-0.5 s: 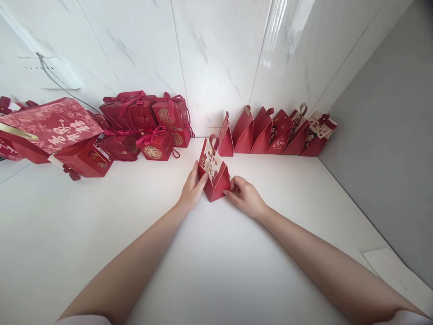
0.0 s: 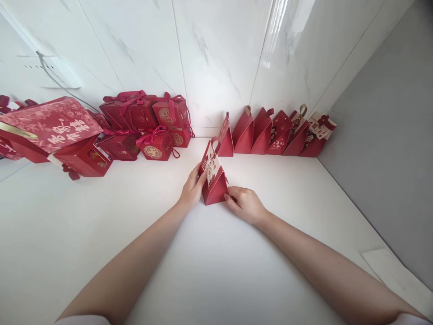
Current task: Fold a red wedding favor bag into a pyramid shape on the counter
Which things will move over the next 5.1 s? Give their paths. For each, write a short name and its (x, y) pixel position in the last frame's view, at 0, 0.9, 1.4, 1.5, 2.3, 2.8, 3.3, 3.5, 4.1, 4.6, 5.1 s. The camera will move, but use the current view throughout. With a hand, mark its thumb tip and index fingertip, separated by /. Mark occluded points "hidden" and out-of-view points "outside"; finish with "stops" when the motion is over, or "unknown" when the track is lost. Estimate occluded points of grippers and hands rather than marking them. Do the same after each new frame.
red pyramid favor bag with cream tag: (214, 178) (222, 172) (220, 170) (221, 169) (221, 169) (222, 168) (220, 172) stops
left hand: (206, 172)/(204, 161) (217, 187)/(212, 192) (217, 188)/(211, 197) (216, 188)/(211, 194) (212, 192)/(208, 195) (212, 191)/(210, 197) (218, 187)/(210, 192) (218, 187)/(211, 195) (212, 189)/(210, 196) (192, 189)/(197, 190) (199, 188)/(202, 191)
right hand: (227, 195)/(233, 203) (233, 189)/(235, 195) (232, 188)/(234, 194) (232, 186)/(235, 192) (231, 190)/(235, 196) (232, 189)/(235, 195) (230, 189)/(236, 197) (231, 188)/(237, 198) (231, 190)/(235, 200) (251, 189)/(243, 189) (250, 192)/(246, 192)

